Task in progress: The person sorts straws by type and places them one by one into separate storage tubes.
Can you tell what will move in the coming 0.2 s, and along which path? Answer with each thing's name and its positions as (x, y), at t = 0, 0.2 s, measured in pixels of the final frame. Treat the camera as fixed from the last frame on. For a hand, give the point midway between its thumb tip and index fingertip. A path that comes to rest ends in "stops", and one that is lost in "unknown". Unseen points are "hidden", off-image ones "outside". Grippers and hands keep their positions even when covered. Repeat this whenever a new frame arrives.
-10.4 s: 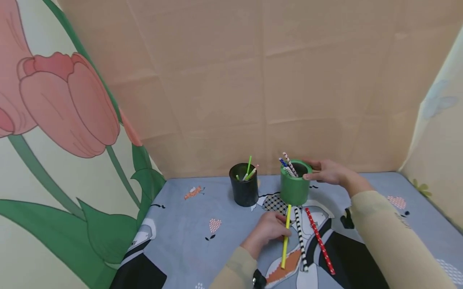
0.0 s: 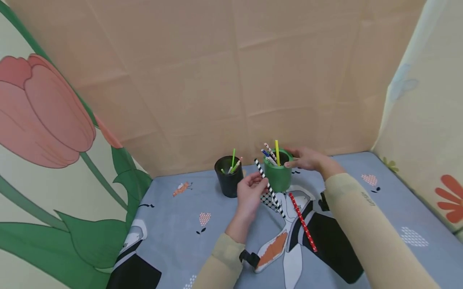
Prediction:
black-and-white striped straw: (270, 188) (267, 179)

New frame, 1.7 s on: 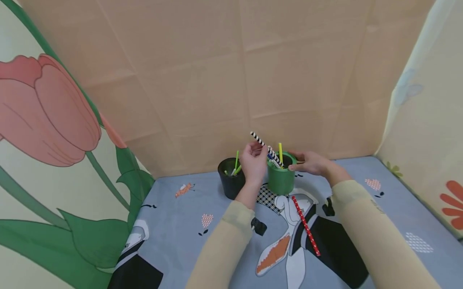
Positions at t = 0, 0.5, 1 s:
black-and-white striped straw: (267, 149) (271, 153) (275, 161)

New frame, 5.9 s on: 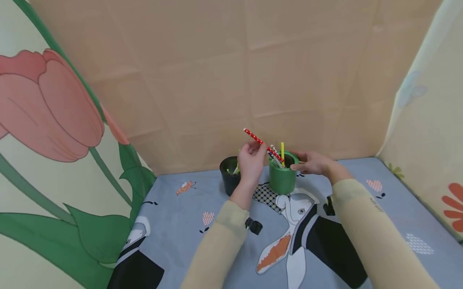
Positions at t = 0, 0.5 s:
left hand: (273, 143) (282, 142)

